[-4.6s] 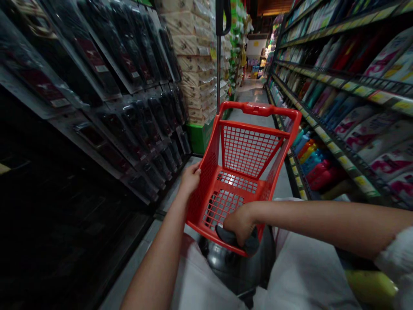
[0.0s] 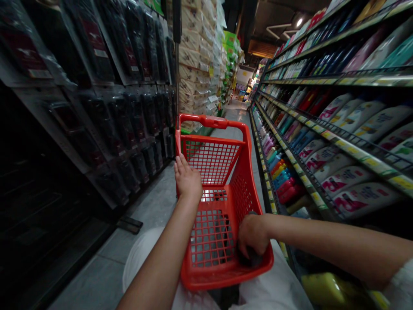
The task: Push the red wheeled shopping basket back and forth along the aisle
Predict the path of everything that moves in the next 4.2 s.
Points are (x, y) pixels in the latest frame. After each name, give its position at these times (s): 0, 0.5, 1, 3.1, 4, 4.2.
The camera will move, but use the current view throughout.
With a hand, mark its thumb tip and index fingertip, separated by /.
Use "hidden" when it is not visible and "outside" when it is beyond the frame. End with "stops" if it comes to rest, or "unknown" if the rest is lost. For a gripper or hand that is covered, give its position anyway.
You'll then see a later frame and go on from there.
red wheeled shopping basket: (216, 198) (217, 198) (215, 196) hidden (210, 167) (205, 163)
gray and yellow cleaning cloth: (248, 256) (232, 226) (247, 198) (229, 155) (271, 141) (259, 132)
left hand: (193, 173)/(190, 169) (192, 171)/(190, 168) (191, 170)/(190, 158) unknown
right hand: (259, 252)/(251, 263) (228, 227)/(223, 227) (241, 214)/(240, 214) (242, 163)/(233, 157) (267, 136)/(268, 134) (257, 137)/(254, 130)

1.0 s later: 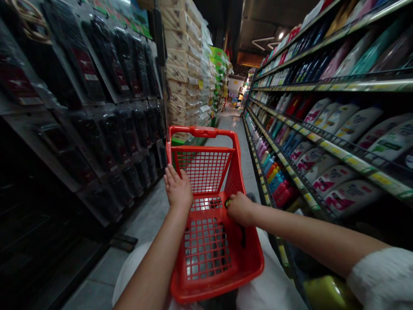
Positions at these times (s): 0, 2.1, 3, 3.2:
red wheeled shopping basket: (208, 207) hidden (201, 178) (196, 174)
gray and yellow cleaning cloth: (240, 207) (220, 165) (259, 148) (247, 140)
right hand: (235, 223)/(234, 223) (233, 172)/(223, 166) (255, 144)/(256, 142) (246, 145)/(243, 139)

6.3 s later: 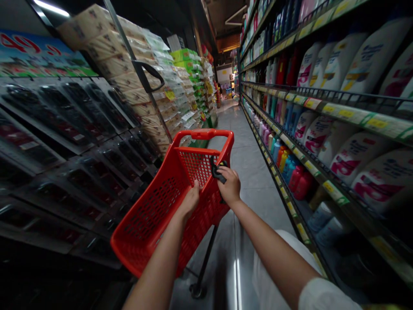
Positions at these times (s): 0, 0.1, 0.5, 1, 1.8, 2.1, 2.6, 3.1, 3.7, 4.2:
gray and yellow cleaning cloth: (218, 171) (221, 167) (204, 197) (221, 178) (219, 182) (205, 194) (210, 191) (216, 187) (221, 169) (209, 175)
left hand: (199, 179)/(213, 194) (196, 179)/(213, 194) (195, 179)/(207, 193) (203, 182)/(211, 194) (201, 181)/(207, 197) (201, 179)/(206, 194) (205, 181)/(207, 193) (206, 183)/(208, 193) (189, 211)/(195, 206) (186, 212)/(196, 206)
right hand: (220, 178)/(216, 171) (222, 176)/(217, 169) (207, 206)/(200, 201) (225, 187)/(220, 177) (217, 181)/(216, 174) (210, 200)/(205, 195) (209, 197)/(205, 191) (217, 183)/(216, 177) (223, 166)/(221, 154) (208, 186)/(200, 179)

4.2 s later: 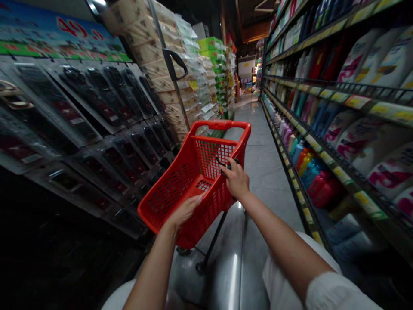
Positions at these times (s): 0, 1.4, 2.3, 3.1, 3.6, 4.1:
gray and yellow cleaning cloth: (228, 166) (235, 165) (201, 212) (211, 198) (247, 155) (242, 157)
left hand: (206, 197)/(215, 194) (194, 191)/(210, 200) (197, 184)/(213, 194) (192, 185)/(213, 196) (215, 184)/(219, 189) (222, 185)/(226, 189)
right hand: (227, 177)/(219, 168) (244, 156)/(246, 151) (206, 201)/(204, 189) (209, 191)/(207, 182) (249, 152)/(256, 144) (240, 159)/(243, 147)

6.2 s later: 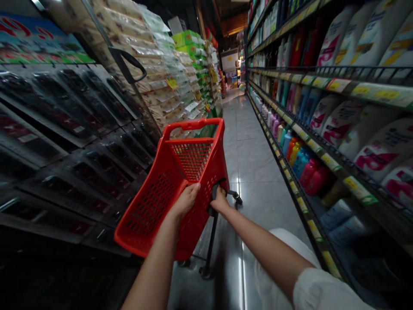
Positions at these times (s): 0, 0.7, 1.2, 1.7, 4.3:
gray and yellow cleaning cloth: hidden (220, 184) (227, 192) (211, 184) (212, 166)

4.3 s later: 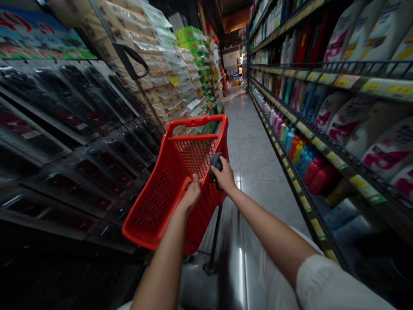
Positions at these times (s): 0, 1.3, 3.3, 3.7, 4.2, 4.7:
red wheeled shopping basket: hidden (189, 178) (191, 170) (192, 170) (190, 172) (189, 172)
gray and yellow cleaning cloth: (216, 164) hidden (214, 216) (215, 220) (212, 226) (208, 191)

